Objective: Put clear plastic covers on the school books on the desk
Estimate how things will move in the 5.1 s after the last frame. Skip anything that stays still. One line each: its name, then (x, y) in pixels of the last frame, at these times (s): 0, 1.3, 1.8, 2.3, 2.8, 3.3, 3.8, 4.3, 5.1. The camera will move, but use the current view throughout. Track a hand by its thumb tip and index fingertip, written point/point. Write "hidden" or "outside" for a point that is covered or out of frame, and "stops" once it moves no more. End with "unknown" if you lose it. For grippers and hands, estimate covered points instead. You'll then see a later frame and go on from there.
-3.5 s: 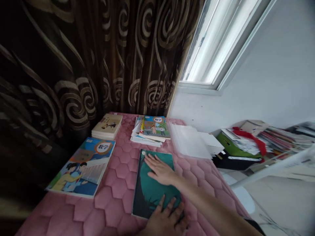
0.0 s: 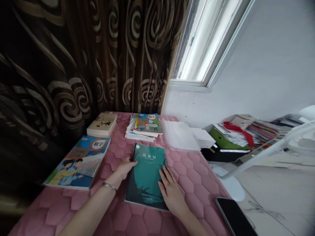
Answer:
green paperback book: (148, 176) (146, 141) (143, 171) stops
clear plastic book cover: (148, 176) (146, 142) (142, 171) (143, 173) (143, 173) (143, 173) (143, 173) (143, 168) (143, 135)
left hand: (138, 160)/(134, 159) (119, 133)/(132, 140) (127, 164)/(127, 156) (139, 163)/(137, 152) (140, 190)/(143, 174) (157, 180)/(157, 165) (135, 194)/(145, 184) (120, 182)/(125, 179) (122, 155)/(122, 151)
right hand: (159, 181)/(158, 170) (162, 157)/(161, 155) (150, 186)/(143, 180) (147, 191)/(142, 180) (164, 200)/(153, 188) (167, 199)/(155, 192) (174, 194)/(163, 192) (171, 176)/(168, 179) (161, 126)/(159, 126)

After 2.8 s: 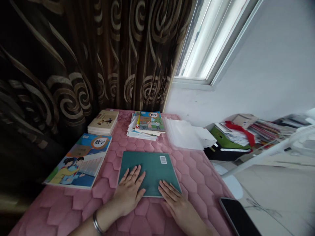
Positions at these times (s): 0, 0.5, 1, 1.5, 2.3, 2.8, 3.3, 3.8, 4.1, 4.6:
clear plastic book cover: (148, 173) (148, 173) (148, 173) (148, 168) (146, 133) (143, 136) (146, 136) stops
left hand: (143, 189)/(146, 173) (160, 179)/(160, 164) (137, 193)/(148, 183) (123, 181)/(128, 178) (124, 153)/(124, 149) (124, 153)/(124, 149) (124, 152)/(125, 149) (124, 153)/(124, 149) (124, 152)/(124, 149) (123, 151)/(124, 158)
right hand: (167, 199)/(156, 188) (171, 199)/(158, 192) (178, 193)/(166, 192) (176, 176)/(172, 179) (164, 124)/(162, 125) (158, 133)/(155, 132) (145, 199)/(141, 180) (147, 195)/(141, 187) (147, 191)/(144, 193) (152, 141)/(149, 138)

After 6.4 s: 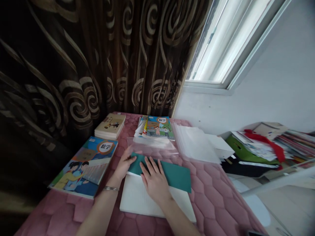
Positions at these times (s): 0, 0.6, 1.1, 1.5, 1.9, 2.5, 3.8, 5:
right hand: (143, 174)/(140, 163) (141, 176)/(139, 165) (141, 176)/(139, 166) (142, 175)/(138, 165) (142, 175)/(139, 165) (163, 162)/(160, 153) (176, 160)/(182, 149) (181, 160)/(181, 155)

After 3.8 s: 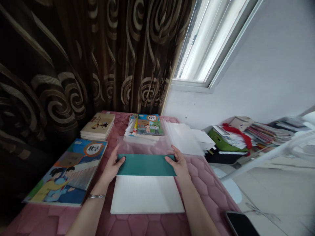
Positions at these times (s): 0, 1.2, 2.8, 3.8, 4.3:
left hand: (125, 156)/(119, 144) (124, 156)/(119, 145) (124, 157)/(119, 145) (126, 155)/(122, 152) (125, 156)/(122, 152)
right hand: (165, 156)/(171, 146) (170, 156)/(170, 151) (171, 157)/(170, 157) (168, 157)/(166, 158) unknown

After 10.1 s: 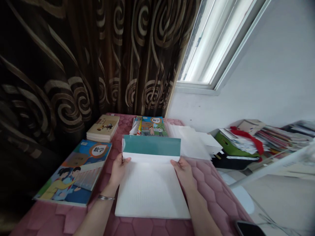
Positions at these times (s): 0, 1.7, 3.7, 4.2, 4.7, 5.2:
green paperback book: (151, 182) (152, 181) (145, 201) (143, 199) stops
clear plastic book cover: (151, 145) (152, 142) (145, 164) stops
left hand: (131, 158)/(129, 156) (129, 156)/(122, 150) (144, 181)/(141, 167) (144, 179)/(140, 165) (140, 167)/(137, 158) (135, 162)/(130, 152)
right hand: (171, 160)/(170, 158) (172, 158)/(170, 159) (166, 172)/(166, 168) (148, 182)/(149, 170) (148, 183)/(152, 171) (143, 177)/(149, 167)

